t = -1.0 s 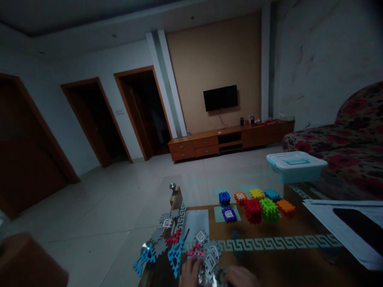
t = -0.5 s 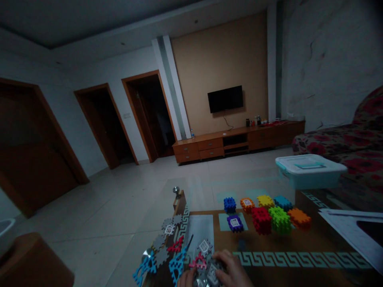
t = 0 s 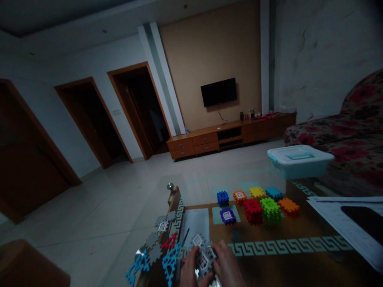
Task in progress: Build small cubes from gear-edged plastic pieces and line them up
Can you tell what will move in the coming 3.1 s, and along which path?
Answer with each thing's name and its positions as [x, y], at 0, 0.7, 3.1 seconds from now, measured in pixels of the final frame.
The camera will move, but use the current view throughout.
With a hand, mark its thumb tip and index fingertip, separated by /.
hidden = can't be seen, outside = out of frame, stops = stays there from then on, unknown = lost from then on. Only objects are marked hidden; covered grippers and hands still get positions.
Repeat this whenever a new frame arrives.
gray gear tile with sticker: [198, 242] [198, 242] [186, 245]
left hand: [205, 274]/[200, 251] [205, 279]/[204, 252] [176, 275]/[186, 261]
right hand: [217, 264]/[209, 250] [226, 259]/[214, 250] [191, 255]/[184, 242]

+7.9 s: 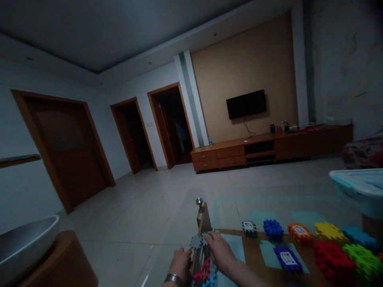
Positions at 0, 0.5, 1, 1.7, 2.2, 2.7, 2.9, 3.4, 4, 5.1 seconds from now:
stack of plain gray gear tiles: [205, 238] [220, 238] [248, 269] [264, 286] outside [260, 286] outside [259, 286] [263, 276] [257, 255]
plain gray gear tile: [196, 242] [196, 242] [196, 242] [245, 263] hidden hidden hidden hidden hidden hidden
blue triangular gear piece: [211, 284] [211, 284] [211, 284] [211, 284] [211, 284] [211, 284] [211, 284] hidden hidden outside
left hand: [187, 272]/[192, 256] [196, 268]/[198, 245] [225, 253]/[223, 241] [244, 278]/[249, 247] [224, 286]/[228, 261] unknown
right hand: [217, 253]/[205, 240] [226, 250]/[217, 229] [259, 284]/[242, 252] outside/[261, 260] outside/[258, 266] outside/[254, 268] outside/[252, 269] outside/[257, 262] [279, 286]/[266, 258] outside

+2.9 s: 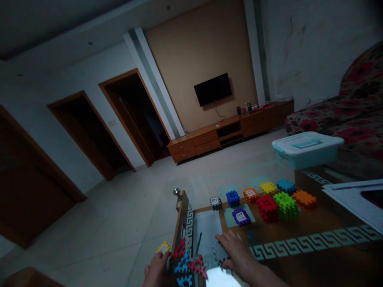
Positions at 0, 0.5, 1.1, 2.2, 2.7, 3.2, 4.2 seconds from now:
stack of plain gray gear tiles: [220, 251] [220, 248] [224, 239] [220, 224] stops
blue triangular gear piece: [182, 265] hidden hidden [177, 277] [197, 259] outside outside
blue triangular gear piece: hidden hidden hidden outside outside outside [186, 277]
left hand: [166, 277]/[171, 256] [196, 262]/[203, 235] [222, 257]/[225, 231] outside outside outside/[214, 275] outside/[192, 277]
right hand: [226, 266]/[215, 238] [225, 258]/[218, 231] [232, 243]/[224, 226] [180, 276]/[172, 277] [202, 268]/[195, 258] outside outside/[217, 275]

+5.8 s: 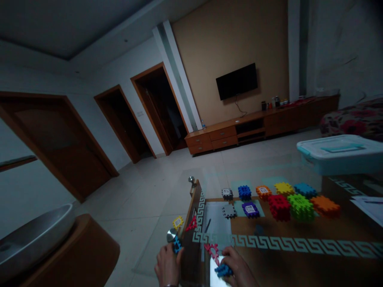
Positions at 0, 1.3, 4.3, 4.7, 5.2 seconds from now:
blue triangular gear piece: [224, 270] [232, 250] hidden [211, 195] [211, 195]
pink triangular gear piece: [212, 252] [220, 248] hidden hidden hidden
left hand: [178, 248]/[175, 247] [226, 256]/[226, 242] [223, 190]/[222, 192] [231, 202]/[227, 199] [231, 203]/[228, 201]
right hand: [232, 283]/[220, 270] [243, 260]/[227, 246] [241, 245]/[239, 244] [242, 248]/[239, 244] [241, 249]/[239, 245]

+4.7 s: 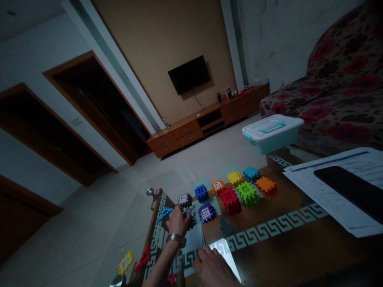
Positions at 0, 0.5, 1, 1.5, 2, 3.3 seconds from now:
left hand: [188, 215]/[183, 213] [188, 216]/[186, 214] [185, 219]/[181, 213] [177, 238]/[185, 212] [179, 231]/[186, 212] [143, 272]/[149, 262]
right hand: [199, 276]/[196, 271] [198, 278]/[196, 272] [198, 282]/[196, 274] [197, 285]/[195, 275] [198, 285]/[196, 275] outside

